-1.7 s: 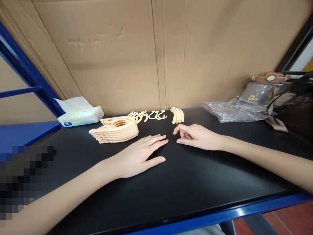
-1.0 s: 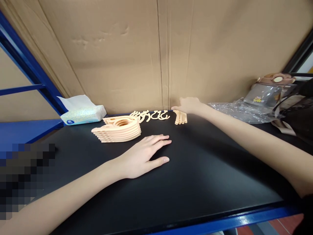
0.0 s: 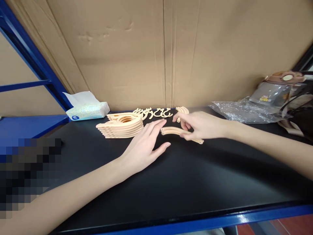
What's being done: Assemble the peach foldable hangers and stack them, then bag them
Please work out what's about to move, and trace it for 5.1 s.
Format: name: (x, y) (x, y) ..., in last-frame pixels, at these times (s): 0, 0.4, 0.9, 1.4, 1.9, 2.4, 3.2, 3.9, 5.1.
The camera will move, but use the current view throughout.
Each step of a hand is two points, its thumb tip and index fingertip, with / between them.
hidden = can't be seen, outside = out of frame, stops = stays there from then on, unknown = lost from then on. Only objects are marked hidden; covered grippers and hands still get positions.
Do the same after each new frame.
long peach hanger arm: (180, 133) (176, 144) (176, 148) (175, 147) (178, 150) stops
long peach hanger arm: (180, 130) (176, 140) (177, 144) stops
short peach hanger extension with clip: hidden hidden hidden hidden hidden (148, 114) (148, 115) (151, 105) (176, 129)
short peach hanger extension with clip: hidden hidden hidden hidden hidden (144, 115) (145, 114) (149, 103) (176, 127)
left hand: (169, 143)/(168, 123) (165, 145)/(167, 144) (163, 152)/(168, 146) (165, 151)/(166, 148) (166, 151)/(166, 147) (167, 148)/(168, 139) (167, 148)/(168, 137) (166, 146)/(167, 136) (172, 126)/(172, 126)
right hand: (184, 134)/(174, 122) (181, 146)/(176, 141) (180, 151)/(176, 146) (179, 151)/(179, 147) (178, 140)/(179, 144) (145, 110)/(152, 108) (145, 113)/(148, 111) (149, 107)/(150, 105) (180, 129)/(178, 126)

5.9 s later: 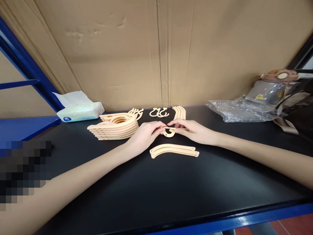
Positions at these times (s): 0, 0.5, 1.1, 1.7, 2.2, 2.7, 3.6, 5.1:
left hand: (166, 128)/(169, 132) (169, 132)/(169, 130) (169, 132)/(170, 132) (167, 133)/(169, 134) (166, 133)/(168, 134) (166, 131)/(169, 134) (154, 115)/(154, 119) (166, 130)/(167, 129)
right hand: (176, 130)/(168, 128) (176, 129)/(169, 128) (176, 130)/(170, 129) (173, 130)/(170, 131) (175, 132)/(172, 132) (176, 132)/(173, 132) (181, 123)/(182, 126) (180, 123)/(177, 128)

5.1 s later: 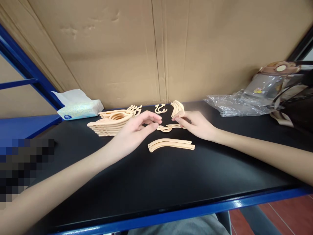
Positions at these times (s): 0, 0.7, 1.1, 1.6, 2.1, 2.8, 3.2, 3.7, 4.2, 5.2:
long peach hanger arm: (172, 145) (173, 145) (164, 131) (146, 131) (150, 129) (151, 132) (153, 132) (154, 133) stops
peach hanger hook: hidden (173, 109) (171, 118) (173, 114) (172, 113) (174, 118) (174, 120) (175, 122) (174, 121) (173, 119)
left hand: (161, 125)/(163, 124) (162, 147)/(153, 149) (156, 128)/(150, 131) (154, 130)/(147, 142) (165, 131)/(159, 137) (164, 134)/(166, 136) (166, 135)/(167, 136) (166, 136)/(168, 133) (165, 137)/(167, 133) (165, 138)/(170, 126)
right hand: (176, 118)/(174, 123) (176, 116)/(175, 117) (177, 114)/(175, 120) (177, 113)/(176, 116) (176, 118)/(176, 113) (177, 121)/(172, 114) (176, 124)/(172, 119) (175, 126)/(172, 125) (175, 127)/(173, 126) (173, 126)/(174, 128)

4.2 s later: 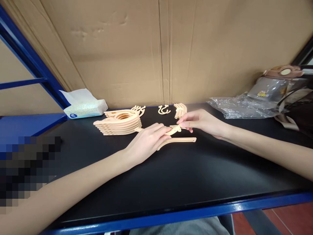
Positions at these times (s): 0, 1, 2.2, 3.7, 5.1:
long peach hanger arm: (157, 133) (157, 135) (157, 136) (153, 142) (151, 148)
peach hanger hook: (180, 121) (179, 119) (176, 117) (168, 115) (164, 122)
left hand: (170, 137)/(172, 133) (170, 138)/(175, 127) (167, 139)/(173, 132) (171, 134)/(166, 136) (170, 131)/(172, 133)
right hand: (180, 127)/(178, 126) (179, 127)/(179, 129) (176, 128)/(176, 132) (179, 131)/(176, 117) (174, 140)/(172, 136)

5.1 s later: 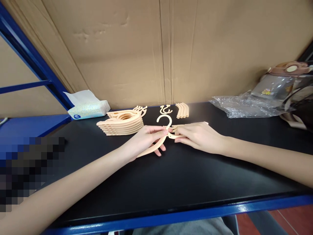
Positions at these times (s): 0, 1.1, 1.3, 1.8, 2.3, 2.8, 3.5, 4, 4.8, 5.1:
long peach hanger arm: (154, 148) (159, 148) (160, 148) (155, 149) (156, 151) (162, 147) (150, 144) (159, 143) (186, 143) (188, 139)
long peach hanger arm: (183, 136) (187, 140) (186, 142) (186, 141) (186, 142) (186, 141) (187, 138) (186, 121) (186, 112) (186, 117)
peach hanger hook: (166, 121) (171, 122) (171, 121) (170, 122) (172, 124) (174, 122) (177, 128) (181, 125) (187, 121) (188, 123)
left hand: (172, 131)/(174, 133) (175, 138)/(176, 141) (176, 137)/(177, 140) (174, 137)/(177, 138) (175, 141)/(179, 142) (175, 138)/(177, 145) (176, 145)/(165, 150) (178, 145)/(164, 150) (176, 146)/(180, 145) (178, 148)/(183, 136)
right hand: (176, 140)/(174, 136) (177, 144)/(182, 141) (178, 145)/(186, 143) (177, 145)/(184, 142) (177, 147)/(185, 143) (177, 145)/(183, 142) (176, 140)/(189, 137) (182, 124)/(184, 126) (193, 119)/(186, 111) (194, 121)/(185, 117)

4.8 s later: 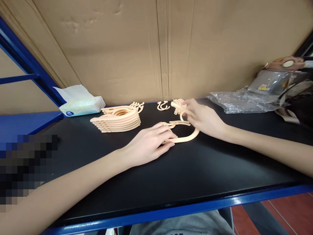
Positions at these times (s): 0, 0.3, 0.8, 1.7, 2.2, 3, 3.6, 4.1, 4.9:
long peach hanger arm: (183, 139) (185, 135) (188, 130) (189, 131) (186, 129) (180, 127) (180, 130) (180, 129) (178, 133)
long peach hanger arm: (183, 108) (184, 113) (185, 117) (185, 118) (184, 115) (187, 108) (185, 110) (184, 109) (182, 116)
short peach hanger extension with clip: (173, 125) (173, 125) (167, 125) (162, 126) (163, 137) (148, 140) (158, 134) (162, 131) (159, 130)
short peach hanger extension with clip: (174, 122) (174, 122) (168, 122) stops
left hand: (173, 142)/(177, 142) (175, 144)/(180, 132) (167, 136)/(164, 129) (159, 127)/(161, 125) (158, 128)/(160, 129) (166, 132)/(170, 124) (162, 140)/(167, 131) (168, 129)/(164, 139) (168, 138)/(163, 140)
right hand: (190, 115)/(183, 107) (191, 117)/(182, 114) (190, 117)/(183, 117) (184, 137)/(189, 130) (187, 130)/(189, 132) (184, 128)/(184, 130) (182, 132)/(179, 131) (180, 132)/(178, 130) (177, 136)/(176, 137)

